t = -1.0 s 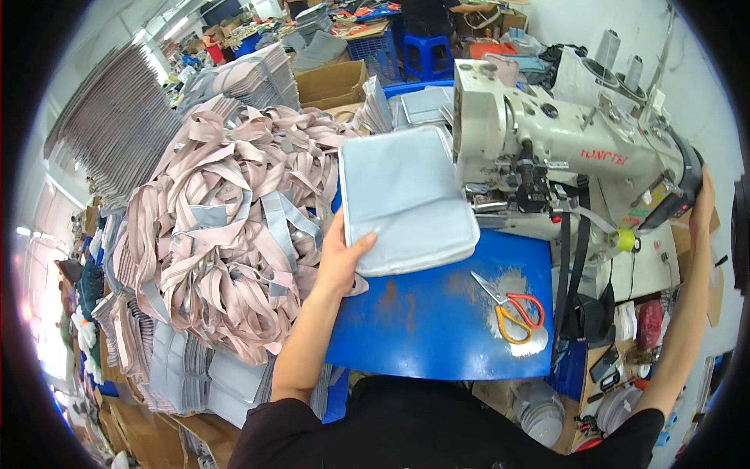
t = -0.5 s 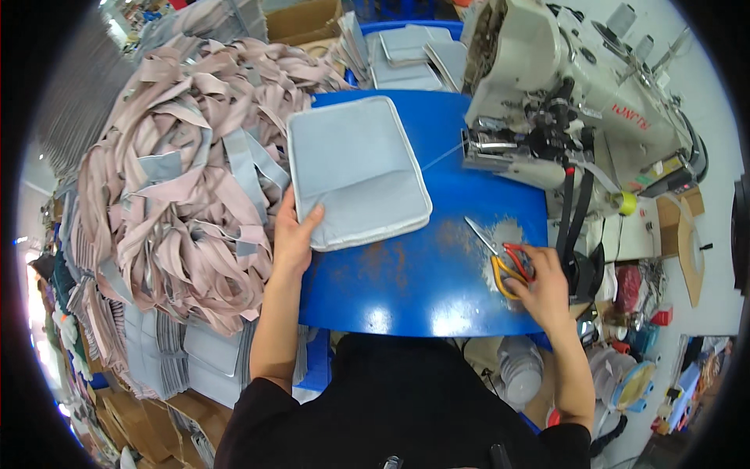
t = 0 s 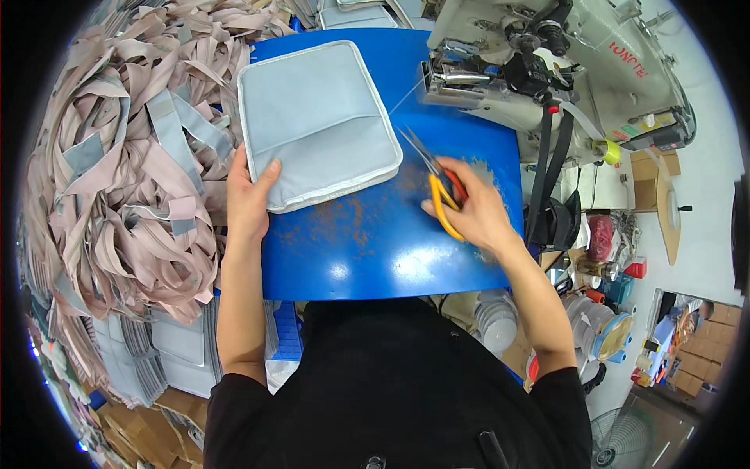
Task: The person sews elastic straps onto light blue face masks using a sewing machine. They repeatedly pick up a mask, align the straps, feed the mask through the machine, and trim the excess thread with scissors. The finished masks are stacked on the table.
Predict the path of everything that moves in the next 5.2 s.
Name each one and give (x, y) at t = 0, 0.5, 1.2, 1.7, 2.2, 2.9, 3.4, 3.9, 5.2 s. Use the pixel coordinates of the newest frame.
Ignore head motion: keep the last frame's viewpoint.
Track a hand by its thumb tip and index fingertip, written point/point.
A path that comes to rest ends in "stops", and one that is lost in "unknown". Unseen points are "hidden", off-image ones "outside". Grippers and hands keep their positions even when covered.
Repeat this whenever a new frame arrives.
light blue zippered pouch: (316, 124) (334, 110) hidden hidden hidden hidden hidden hidden hidden
red and yellow handled scissors: (438, 178) (457, 197) (454, 178) (456, 179) (452, 179) (471, 191) stops
pink zipper strap loop: hidden hidden hidden (69, 285) hidden (326, 168) (334, 210) (356, 215) (346, 175)
left hand: (279, 161)/(265, 135) (300, 143)/(282, 112) (127, 66)/(126, 54) (58, 285)/(59, 297) unknown
right hand: (428, 208)/(444, 161) (444, 216)/(463, 185) (467, 201)/(468, 179) (464, 199)/(464, 181) (462, 200)/(462, 181) (400, 146)/(392, 133) (390, 185)/(383, 162) (433, 188)/(395, 190) (387, 207)/(378, 185)

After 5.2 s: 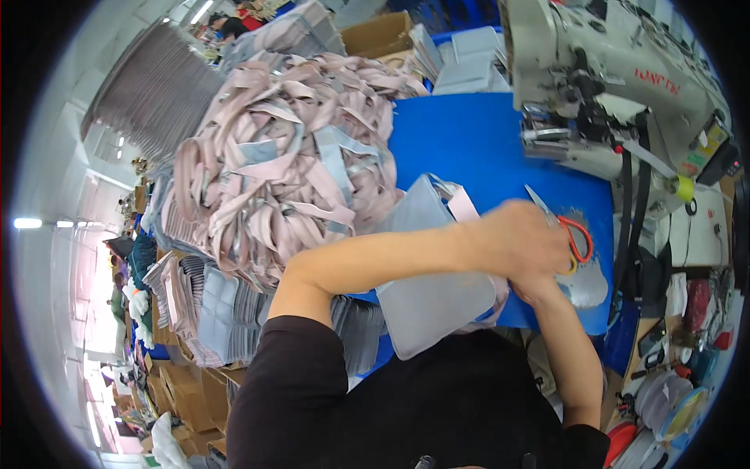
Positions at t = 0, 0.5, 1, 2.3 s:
pink zipper strap loop: (466, 211) (469, 208) (477, 218) (451, 215)
blue and gray fabric panel: (431, 279) (436, 282) (454, 268) (442, 265)
left hand: (541, 260)/(550, 252) (451, 222)/(453, 216) (445, 212)/(439, 194) (431, 207)/(417, 194)
right hand: (495, 239)/(491, 223) (462, 253)/(465, 240) (479, 255)/(490, 253) (478, 261)/(482, 260)

